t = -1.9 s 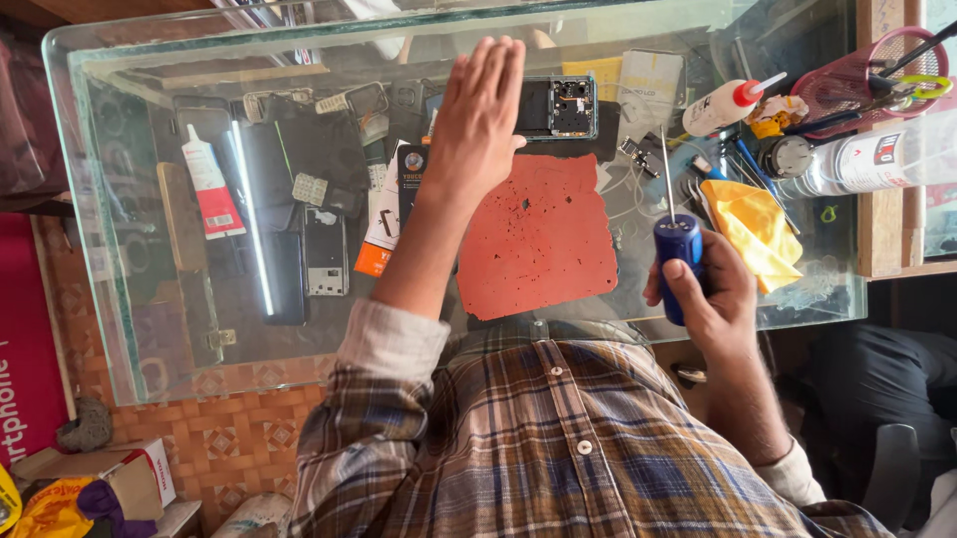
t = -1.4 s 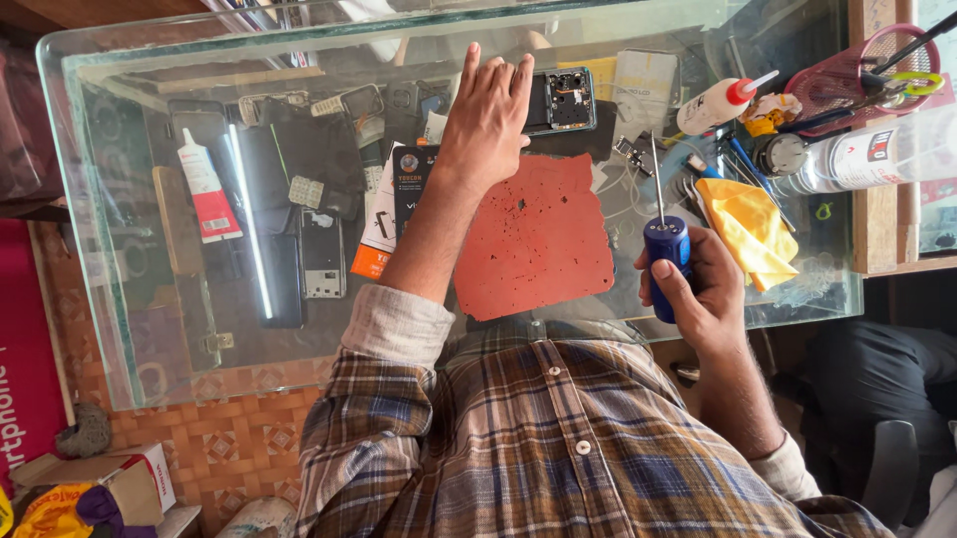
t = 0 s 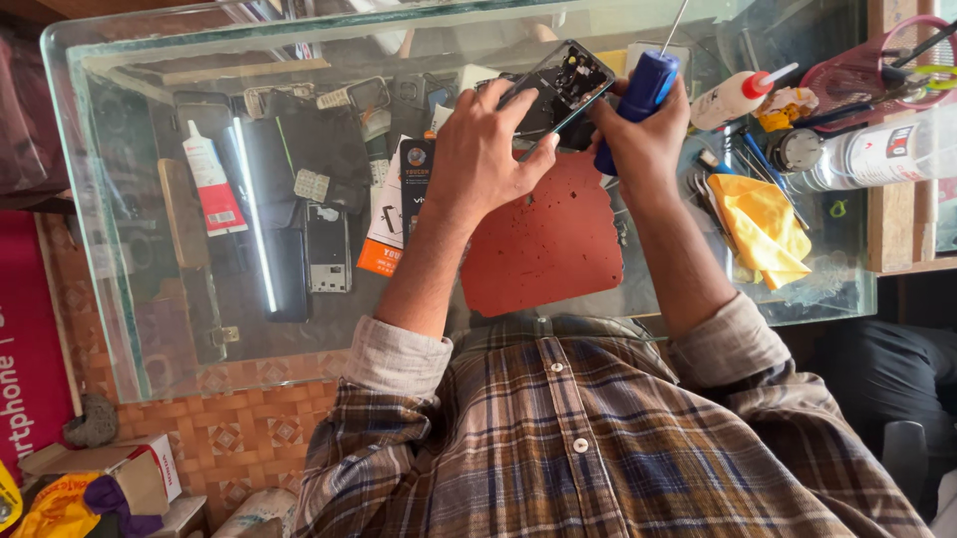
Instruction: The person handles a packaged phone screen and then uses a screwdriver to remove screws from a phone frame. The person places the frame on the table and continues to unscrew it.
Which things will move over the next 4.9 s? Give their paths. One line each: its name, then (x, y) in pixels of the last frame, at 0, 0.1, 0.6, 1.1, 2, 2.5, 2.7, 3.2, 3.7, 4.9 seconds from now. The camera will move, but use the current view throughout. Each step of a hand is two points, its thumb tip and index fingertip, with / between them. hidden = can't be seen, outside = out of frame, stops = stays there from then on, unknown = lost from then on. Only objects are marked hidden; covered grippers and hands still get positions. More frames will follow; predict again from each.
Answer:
blue electric screwdriver: (640, 102) (634, 95) (634, 89) (633, 83) (623, 91) (618, 211) (628, 209) (627, 206) (644, 206) (622, 311)
light blue phone frame: (550, 99) (546, 97) (547, 105) (542, 123) (473, 136) (541, 162) (554, 168) (583, 167) (535, 164) (487, 172)
left hand: (548, 140)/(526, 89) (546, 140)/(522, 91) (546, 142)/(523, 103) (593, 145)/(506, 32) (476, 62)/(493, 30) (562, 130)/(491, 67) (520, 160)/(500, 108) (568, 241)/(572, 207) (566, 232)/(575, 190) (561, 231)/(571, 202)
right hand: (589, 95)/(636, 73) (584, 89)/(627, 68) (588, 84)/(627, 60) (581, 89)/(621, 55) (579, 96)/(613, 71) (575, 223)/(595, 188) (582, 227)/(598, 192) (595, 215)/(607, 177) (624, 222)/(637, 189) (609, 326)/(626, 280)

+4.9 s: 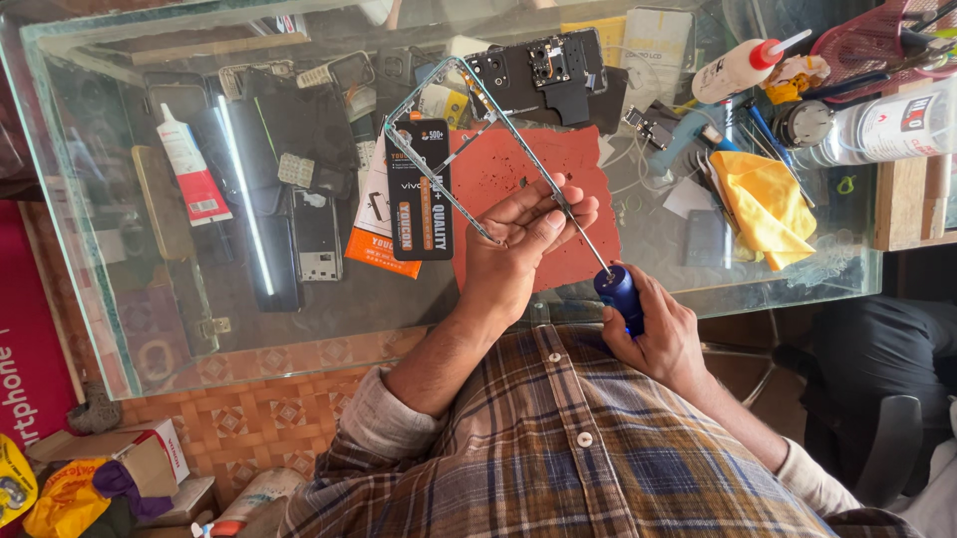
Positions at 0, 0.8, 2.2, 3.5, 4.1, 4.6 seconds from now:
light blue phone frame: (478, 154) (492, 151) (502, 167) (484, 156) (506, 157) (498, 151)
left hand: (556, 215)/(567, 184) (564, 223)/(573, 189) (571, 234)/(582, 201) (559, 217)/(561, 182) (574, 216)/(585, 207) (557, 209)/(563, 177)
right hand: (607, 311)/(624, 263) (606, 305)/(623, 261) (604, 300)/(623, 258) (612, 308)/(626, 261) (609, 301)/(626, 255) (620, 296)/(634, 256)

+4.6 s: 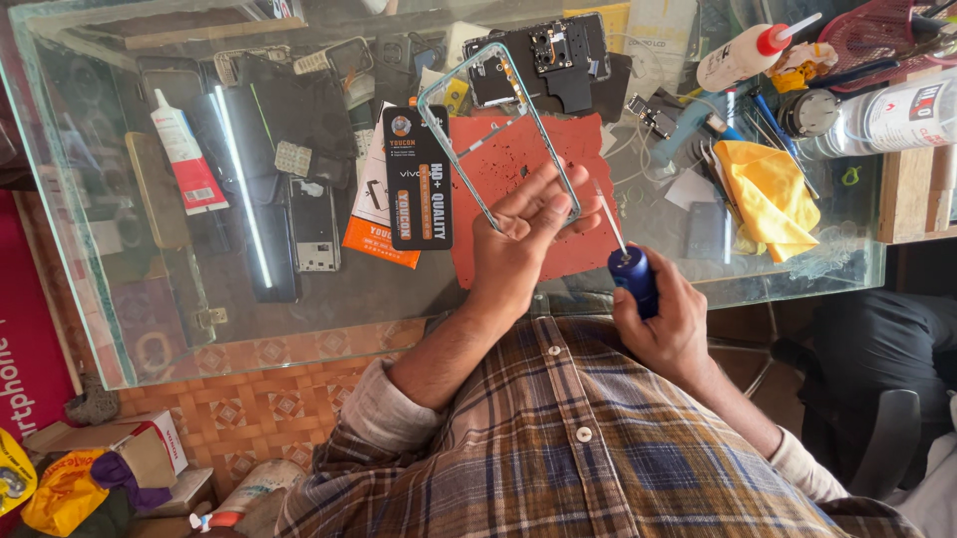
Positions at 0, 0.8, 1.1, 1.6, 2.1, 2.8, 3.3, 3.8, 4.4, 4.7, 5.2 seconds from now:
blue electric screwdriver: (634, 278) (621, 252) (630, 257) (618, 296) (619, 295) (620, 292) (625, 287) (622, 262) (633, 187) (601, 184) (644, 304)
light blue phone frame: (499, 140) (525, 193) (513, 190) (497, 196) (509, 194) (520, 192) (527, 187) (521, 196) (558, 246) (531, 231) (520, 238)
left hand: (559, 200)/(565, 167) (546, 197)/(582, 186) (554, 216)/(566, 203) (553, 218)/(563, 201) (559, 224)/(570, 205) (563, 225)/(578, 209) (566, 228)/(581, 203) (570, 218)/(580, 202) (507, 226)/(569, 213) (559, 265)/(521, 202) (573, 248)/(564, 206)
right hand: (622, 289)/(636, 248) (590, 254)/(600, 221) (604, 272)/(613, 236) (610, 312)/(623, 262) (609, 310)/(623, 261) (609, 307)/(625, 259) (615, 301)/(630, 252) (588, 259)/(598, 229) (601, 210)/(618, 167) (579, 201)/(601, 159) (635, 314)/(654, 261)

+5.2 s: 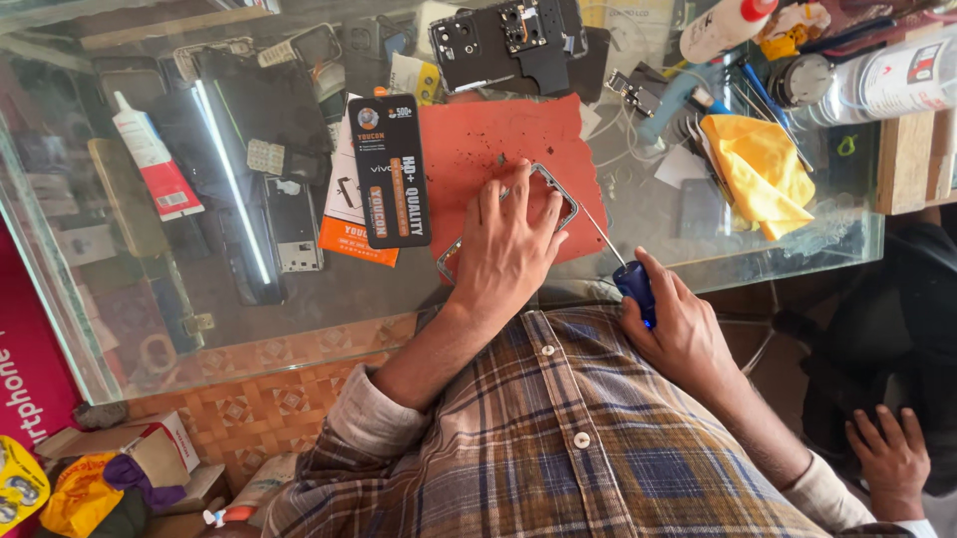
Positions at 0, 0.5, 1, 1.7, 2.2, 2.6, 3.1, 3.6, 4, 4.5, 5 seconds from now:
left hand: (561, 235)/(550, 192) (538, 240)/(561, 207) stops

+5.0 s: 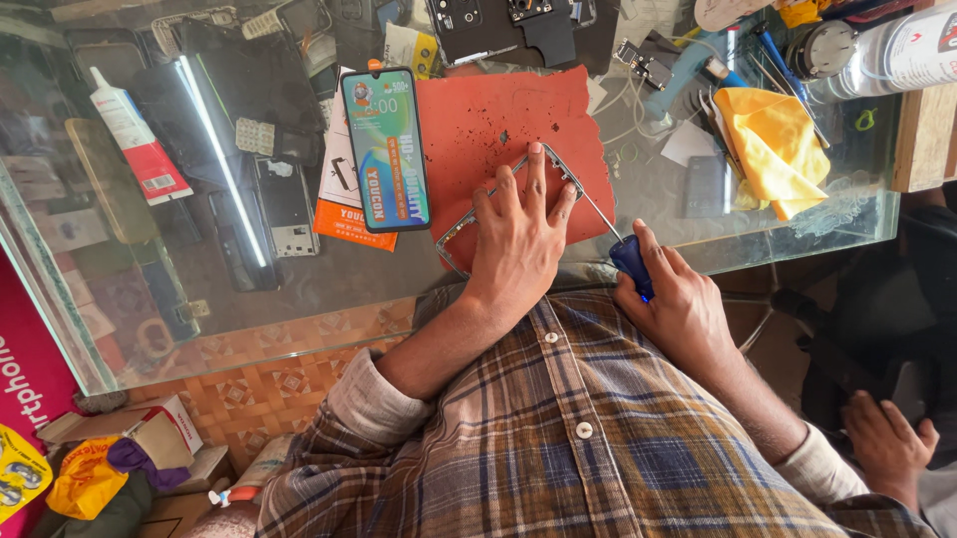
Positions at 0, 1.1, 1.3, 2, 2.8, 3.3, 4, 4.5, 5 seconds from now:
blue electric screwdriver: (632, 263) (627, 252) (633, 252) (617, 236) (614, 235) (612, 232) (653, 244) (635, 233) (618, 236)
light blue phone frame: (508, 212) (508, 211) (509, 210) (509, 211) (509, 210) (507, 209) (521, 169) (552, 145) (527, 144)
left hand: (546, 225)/(567, 183) (548, 225)/(570, 182) (547, 224)/(567, 186) (553, 221)/(559, 191) (548, 221)/(559, 191) (547, 222)/(559, 192) (558, 217)/(561, 208) (549, 189)/(493, 164) (507, 182)/(484, 142)
right hand: (620, 281)/(640, 219) (618, 271)/(633, 210) (619, 268)/(634, 207) (608, 254)/(624, 192) (604, 251)/(622, 188) (603, 250)/(618, 187) (653, 232)/(626, 188) (637, 261)/(622, 197) (628, 262)/(606, 198)

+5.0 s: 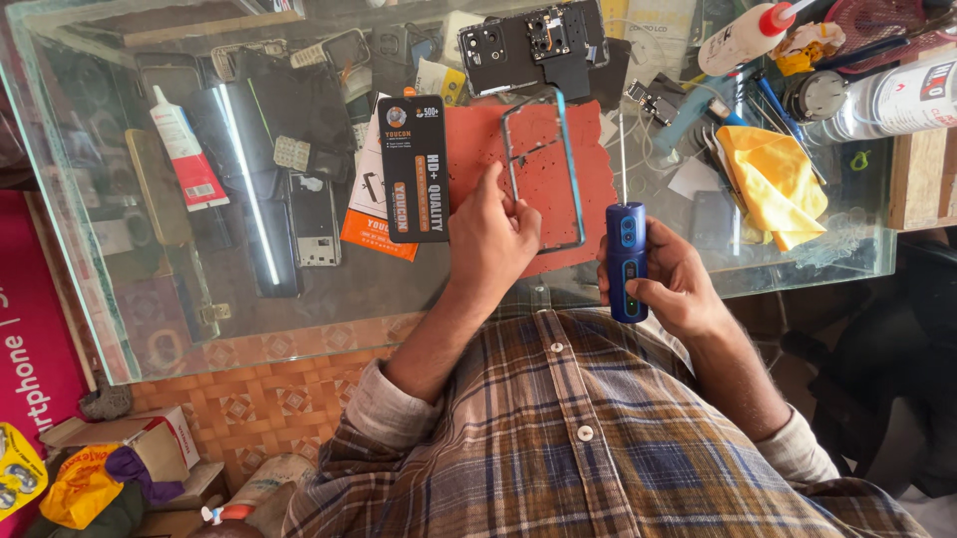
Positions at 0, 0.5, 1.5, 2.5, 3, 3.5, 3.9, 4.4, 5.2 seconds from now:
blue electric screwdriver: (627, 260) (641, 269) (633, 300) (643, 301) (646, 295) (644, 291) (645, 288) (649, 285) (624, 248)
light blue phone frame: (543, 170) (543, 204) (519, 216) (536, 214) (536, 215) (534, 218) (534, 216) (550, 222) (546, 236)
left hand: (522, 205)/(503, 168) (566, 224)/(528, 174) (548, 235)/(538, 175) (513, 254)/(561, 187) (509, 265)/(565, 187) (509, 265)/(565, 194) (507, 263)/(565, 192) (515, 207)/(525, 143) (541, 192)/(558, 161)
right hand: (635, 285)/(616, 224) (647, 254)/(619, 232) (620, 316)/(633, 262) (631, 322)/(642, 268) (635, 314)/(646, 262) (632, 309)/(645, 258) (633, 307)/(645, 255) (644, 305)/(647, 252) (635, 227)/(605, 208)

